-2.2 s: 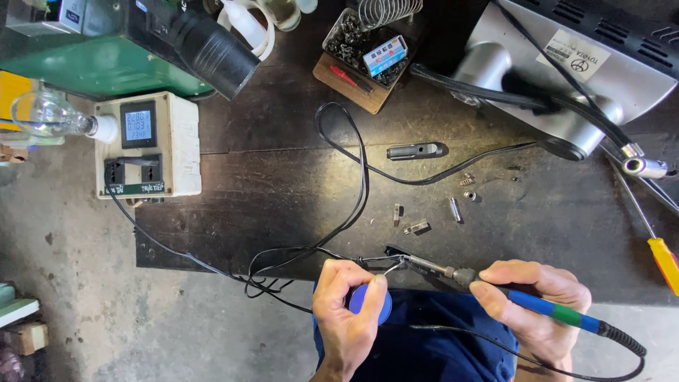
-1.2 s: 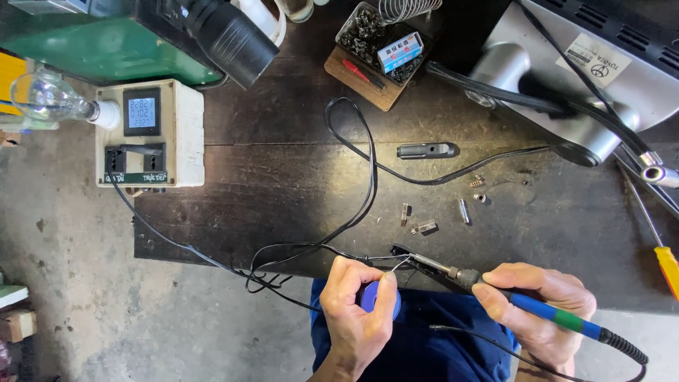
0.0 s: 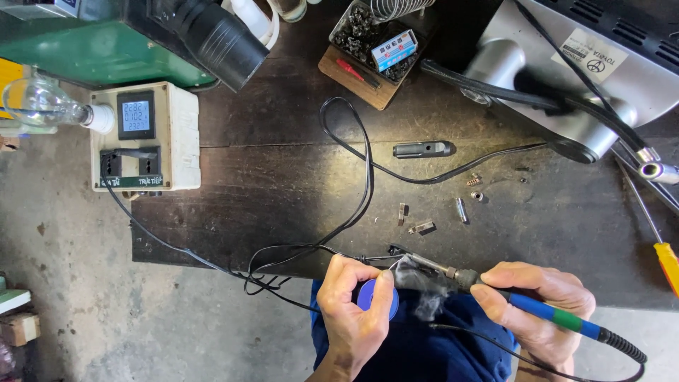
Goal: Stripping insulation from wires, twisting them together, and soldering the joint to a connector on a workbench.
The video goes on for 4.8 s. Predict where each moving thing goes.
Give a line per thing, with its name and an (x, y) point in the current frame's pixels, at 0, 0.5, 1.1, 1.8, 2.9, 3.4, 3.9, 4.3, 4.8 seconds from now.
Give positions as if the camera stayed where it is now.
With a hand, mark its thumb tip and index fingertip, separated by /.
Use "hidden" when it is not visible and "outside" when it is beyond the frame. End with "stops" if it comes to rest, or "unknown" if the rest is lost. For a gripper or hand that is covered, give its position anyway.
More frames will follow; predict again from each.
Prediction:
blue and green soldering iron: (505, 296) (507, 297) (494, 321) (492, 320) (489, 318) (490, 315) (521, 314) (539, 304) (528, 241)
blue solder spool: (376, 298) (370, 309) (308, 207) (303, 202) stops
left hand: (384, 273)/(383, 287) (380, 284)/(377, 297) (330, 215)/(317, 200) (389, 263)/(390, 265) (386, 265)/(391, 269) (387, 263)/(392, 268) (394, 263)/(395, 261) (380, 266)/(378, 256) (406, 331)/(423, 317)
right hand: (474, 293)/(488, 279) (485, 298)/(501, 281) (484, 338)/(482, 328) (485, 340)/(484, 330) (488, 341)/(481, 328) (496, 338)/(484, 323) (501, 328)/(520, 321) (527, 311)/(539, 300) (467, 226)/(487, 200)

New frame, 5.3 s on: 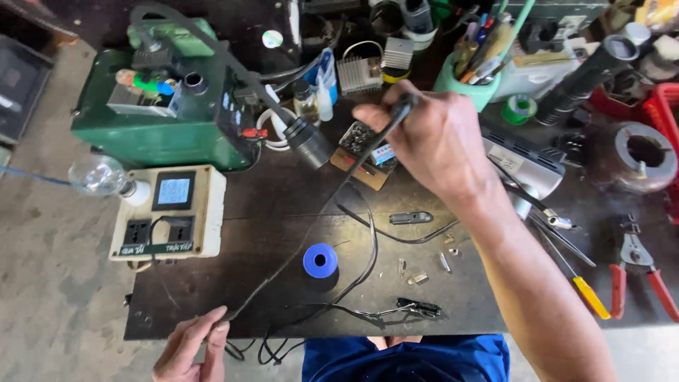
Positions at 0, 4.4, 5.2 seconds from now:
blue and green soldering iron: (399, 115) (368, 143) (368, 143)
left hand: (226, 329)/(224, 310) (353, 307)/(360, 300) (427, 271)/(424, 274)

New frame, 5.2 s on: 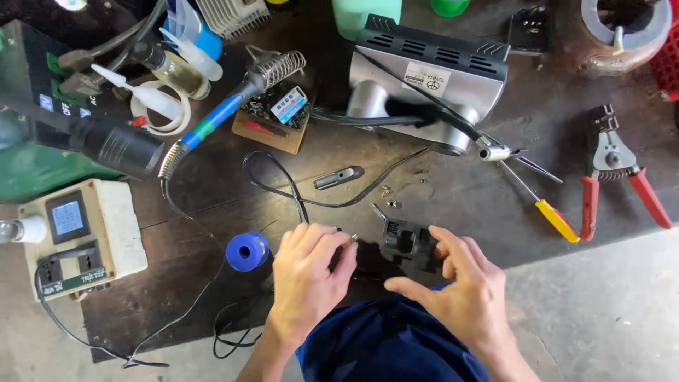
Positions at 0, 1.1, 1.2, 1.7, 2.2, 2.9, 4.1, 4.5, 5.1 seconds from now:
black plastic socket block: (410, 244) (390, 253) (388, 253) (391, 254) (383, 258) (381, 258) (389, 257) (392, 255) (397, 253)
small metal contact clip: (351, 238) (371, 247) (370, 247) (387, 249) (385, 245) (384, 242) (389, 247) stops
left hand: (350, 240)/(345, 245) (364, 250)/(370, 243) (363, 250)/(369, 244) (382, 249)/(386, 244) (380, 244)/(386, 241) (381, 242)/(387, 237) (385, 246)/(395, 240) (380, 254)/(386, 238) (378, 248)/(389, 241)
right hand: (392, 282)/(434, 230) (396, 266)/(391, 218) (399, 265)/(391, 220) (391, 256)/(392, 224) (396, 263)/(394, 225) (397, 264)/(394, 224) (392, 274)/(384, 223) (396, 269)/(388, 217) (392, 265)/(386, 223)

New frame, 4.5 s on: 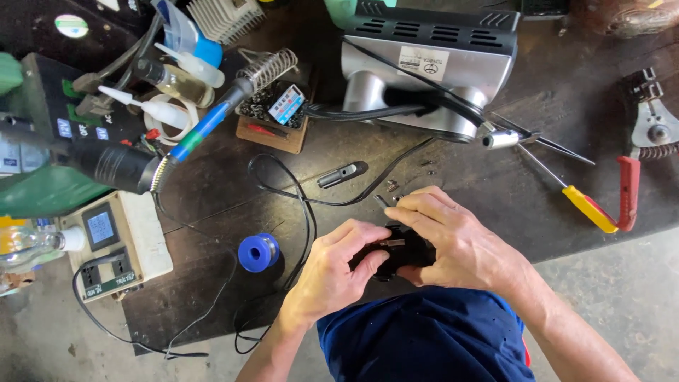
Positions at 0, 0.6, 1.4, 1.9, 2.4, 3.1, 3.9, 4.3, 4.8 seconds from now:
blue and green soldering iron: (217, 112) (217, 112) (217, 112) (214, 116) (443, 274) (486, 326) (520, 328) (511, 324) (510, 322)
black plastic socket block: (406, 249) (412, 247) (414, 236) (416, 234) (418, 233) stops
small metal contact clip: (394, 243) (398, 241) (413, 246) stops
left hand: (384, 251)/(388, 235) (381, 244)/(392, 238) (318, 300)/(308, 278) (237, 346)/(224, 341) (209, 362)/(205, 356) (388, 283)/(363, 242) (405, 266)/(393, 211) (413, 264)/(393, 211) (415, 265)/(390, 212)
right hand: (404, 266)/(390, 212) (400, 262)/(389, 218) (391, 262)/(392, 235) (211, 116)/(196, 112) (470, 320)/(454, 286) (509, 360)/(499, 331) (537, 344)/(527, 332) (527, 335)/(520, 324) (524, 328)/(519, 321)

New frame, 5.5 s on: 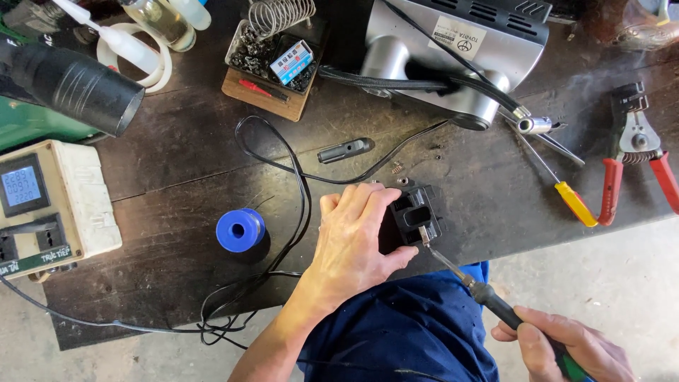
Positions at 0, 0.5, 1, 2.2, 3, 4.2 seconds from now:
blue and green soldering iron: (503, 311) (499, 309) (502, 309) (493, 314) (490, 315) (521, 290)
black plastic socket block: (415, 215) (415, 213) (414, 210) (415, 214) (416, 214) (432, 220)
left hand: (412, 249)/(395, 195) (406, 233)/(425, 236) (389, 233)/(427, 237) (381, 241)/(431, 242) (383, 244)/(431, 243) (366, 276)/(357, 256)
right hand: (521, 319)/(516, 311) (519, 319)/(513, 311) (520, 318)/(514, 308) (511, 320)/(505, 312) (500, 322)/(502, 317) (533, 299)/(528, 291)

